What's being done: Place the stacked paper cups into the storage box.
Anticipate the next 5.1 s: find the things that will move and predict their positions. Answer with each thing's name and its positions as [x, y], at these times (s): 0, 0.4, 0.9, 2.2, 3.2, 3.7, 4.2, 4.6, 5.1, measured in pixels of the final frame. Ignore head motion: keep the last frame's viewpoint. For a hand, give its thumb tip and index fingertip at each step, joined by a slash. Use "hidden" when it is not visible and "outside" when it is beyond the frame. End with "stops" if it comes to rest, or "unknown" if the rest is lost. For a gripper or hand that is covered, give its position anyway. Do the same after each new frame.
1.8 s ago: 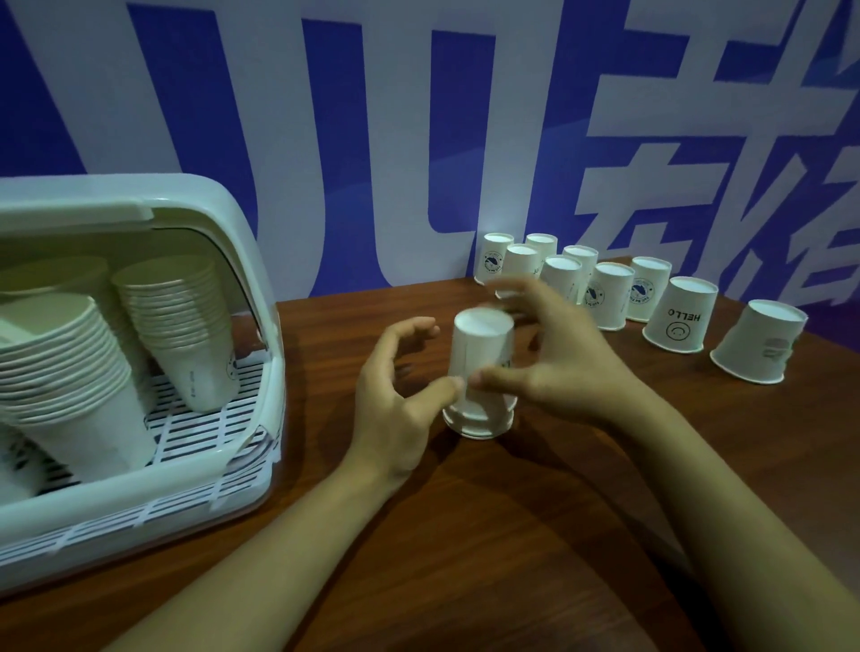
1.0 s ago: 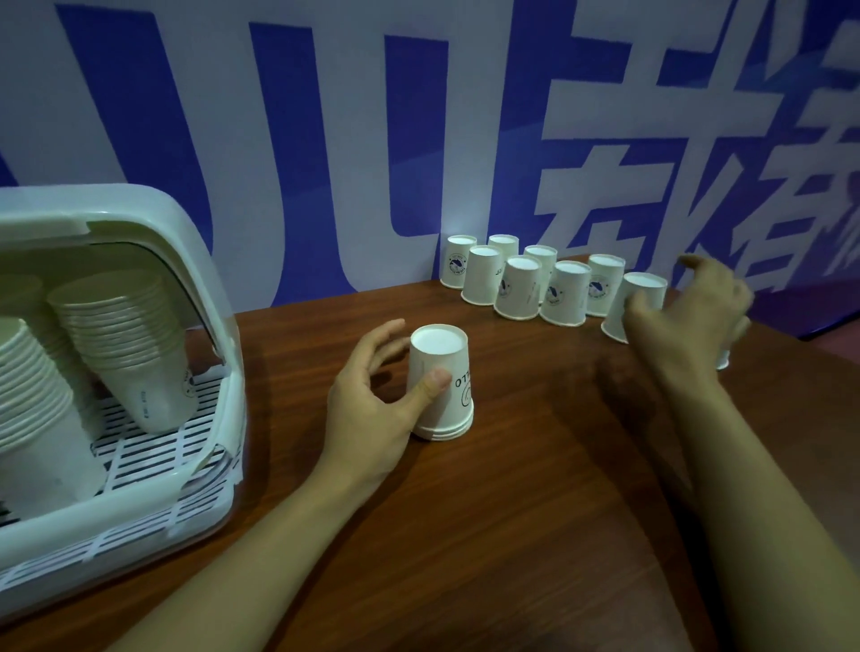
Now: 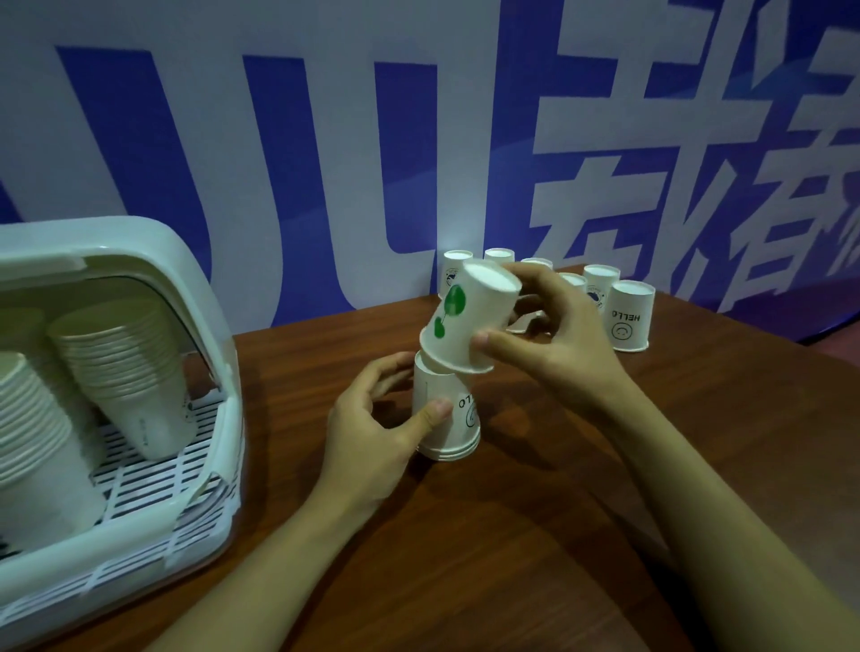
paper cup with green print: [469, 317] [429, 392] [435, 386] hidden hidden hidden hidden hidden hidden
HELLO smiley paper cup: [628, 316] [628, 316] [628, 316] [432, 383] [435, 381] [449, 391] hidden hidden hidden
paper cup with blue dolphin logo: [574, 284] [574, 284] [574, 284] [574, 284] [559, 307] [467, 310] [434, 369] [434, 375] [428, 359]
left hand: [451, 397]/[417, 353] [432, 377]/[402, 333] [438, 387]/[425, 351] [432, 369]/[411, 340] [436, 385]/[415, 339] [462, 408]/[431, 350] [461, 399]/[411, 339] [457, 402]/[428, 359] [455, 395]/[428, 355]
right hand: [478, 331]/[490, 271] [438, 415]/[434, 349] [609, 289]/[665, 262] [440, 407]/[441, 362] [563, 313]/[569, 299] [485, 280]/[482, 260] [433, 369]/[445, 295] [454, 336]/[457, 308] [498, 328]/[520, 278]

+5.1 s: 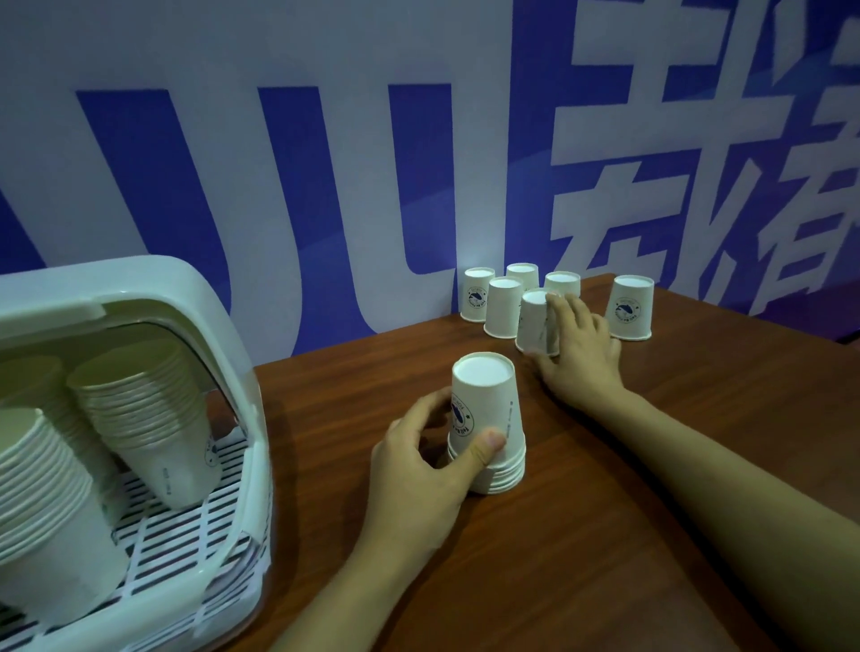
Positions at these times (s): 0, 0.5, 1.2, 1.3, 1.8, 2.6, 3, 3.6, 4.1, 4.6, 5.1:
stack of nested paper cups: [488, 441] [468, 431] [469, 444] [468, 445] [465, 435] [469, 433] [441, 421] [434, 428] [434, 418] stops
paper cup with blue dolphin logo: [485, 407] [469, 402] hidden hidden hidden hidden hidden hidden hidden hidden hidden
paper cup with blue dolphin logo: [537, 323] [515, 306] [469, 401] [463, 404] [464, 401] [494, 384] [452, 372] hidden hidden hidden hidden
white paper cup with dark print: [503, 308] [503, 308] [503, 308] [503, 308] [503, 308] [505, 304] [446, 256] [420, 368] [417, 352] [402, 334] [377, 336]
paper cup with blue dolphin logo: [476, 293] [476, 293] [476, 293] [476, 293] [476, 293] [476, 293] [476, 293] [476, 293] [476, 293] [475, 294] [452, 259]
left hand: [500, 433]/[464, 387] [486, 421]/[439, 379] [493, 428]/[438, 371] [498, 421]/[441, 369] [489, 426]/[436, 374] [493, 428]/[444, 374] [472, 411]/[409, 364] [481, 421]/[381, 362] [478, 405]/[420, 373] [475, 417]/[409, 365] [469, 413]/[411, 365]
right hand: [529, 350]/[549, 295] [526, 286]/[544, 259] [459, 382]/[449, 345] [459, 385]/[449, 349] [530, 338]/[534, 307] [508, 323]/[519, 283] [446, 244]/[439, 225] [409, 362]/[392, 328] [455, 311]/[457, 306] [476, 322]/[480, 281] [454, 241]/[472, 229]

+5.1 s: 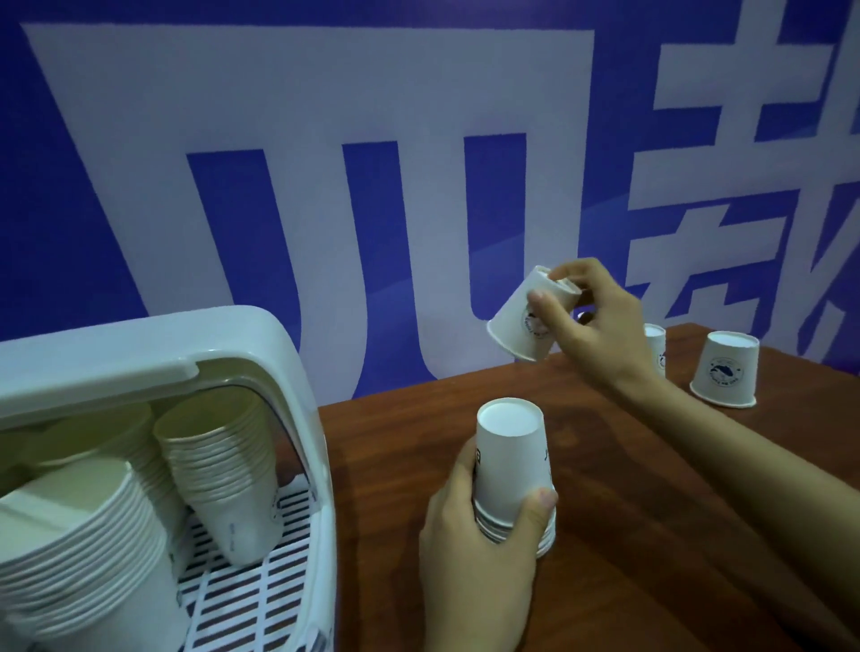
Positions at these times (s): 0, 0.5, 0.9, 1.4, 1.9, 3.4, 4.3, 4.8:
stack of nested paper cups: [513, 491] [513, 502] [536, 499] [550, 495] [551, 497] [556, 499] [554, 490] [555, 499]
paper cup with blue dolphin logo: [532, 315] [512, 452] [535, 453] [549, 453] [550, 456] hidden hidden hidden
paper cup with blue dolphin logo: [726, 368] [726, 368] [726, 368] [728, 362] [611, 357] [555, 454] [553, 460] hidden
paper cup with blue dolphin logo: [652, 350] [652, 350] [652, 350] [652, 350] hidden [639, 353] [570, 364] [525, 395]
left hand: [560, 499]/[487, 431] [570, 511]/[475, 420] [561, 501]/[511, 441] [573, 510]/[521, 441] [576, 509]/[521, 438] [581, 503]/[534, 460] [596, 510]/[515, 436] [582, 511]/[499, 418]
right hand: [533, 295]/[552, 280] [506, 455]/[509, 416] [616, 371]/[585, 367] [690, 359]/[760, 338] [609, 366]/[632, 303] [617, 365]/[666, 329] [590, 381]/[592, 299] [589, 396]/[583, 380]

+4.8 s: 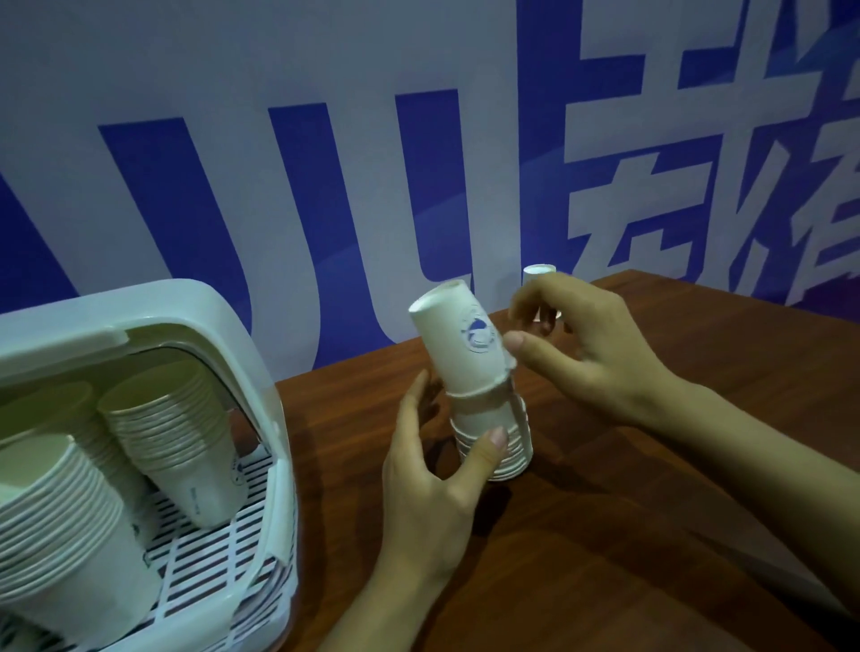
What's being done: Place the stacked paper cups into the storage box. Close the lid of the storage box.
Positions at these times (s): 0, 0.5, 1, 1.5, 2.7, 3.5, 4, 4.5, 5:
stack of nested paper cups: [489, 423] [471, 434] [461, 429] [458, 421] [463, 395] [259, 490] [113, 490] [158, 498] [150, 503]
paper cup with blue dolphin logo: [461, 337] [466, 391] [460, 395] [458, 390] hidden hidden hidden hidden hidden
paper cup with percent sign: [539, 285] [539, 285] [539, 285] [524, 300] [455, 373] [279, 576] [24, 639] [121, 600] [118, 601]
left hand: [508, 428]/[439, 361] [510, 425]/[440, 363] [505, 427]/[452, 384] [506, 426]/[443, 374] [512, 456]/[404, 380] [311, 551]/[172, 413] outside outside outside
right hand: [512, 329]/[511, 317] [472, 367]/[447, 336] [527, 319]/[558, 293] [514, 307]/[541, 291] [470, 405]/[459, 313] [323, 579]/[314, 428] [73, 578]/[148, 449] [100, 580]/[197, 426] [129, 548]/[210, 430]

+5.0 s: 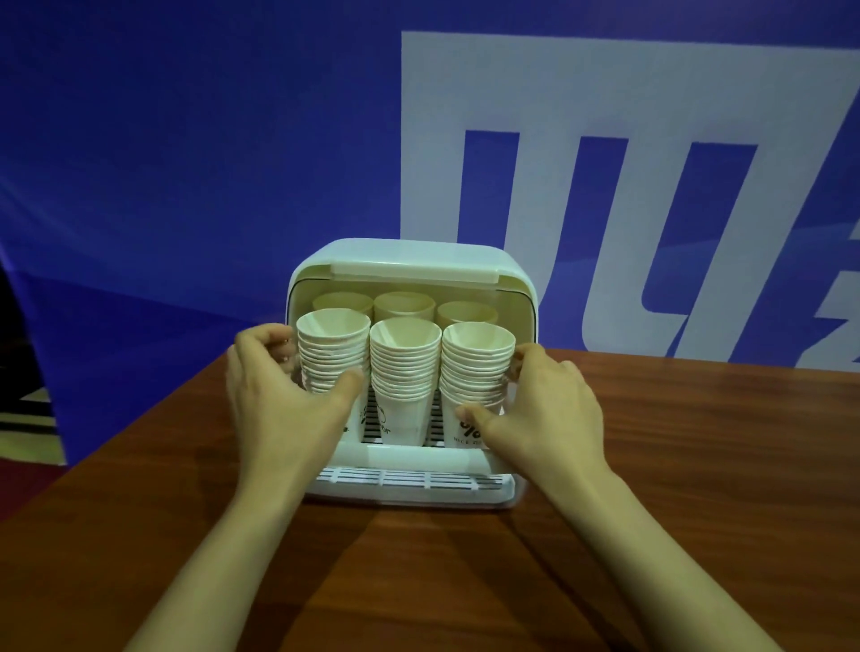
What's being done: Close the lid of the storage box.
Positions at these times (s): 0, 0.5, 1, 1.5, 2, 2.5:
clear storage box lid with white handle: [414, 273] [414, 273] [410, 295] [400, 388] [399, 403] [402, 401]
left hand: [358, 372]/[296, 335] [322, 363]/[280, 333] [276, 311]/[293, 325] [285, 372]/[281, 395] [285, 390]/[283, 402] [320, 404]/[311, 396]
right hand: [458, 400]/[512, 354] [467, 365]/[520, 345] [536, 337]/[529, 317] [511, 399]/[541, 392] [509, 420]/[536, 412] [512, 450]/[529, 437]

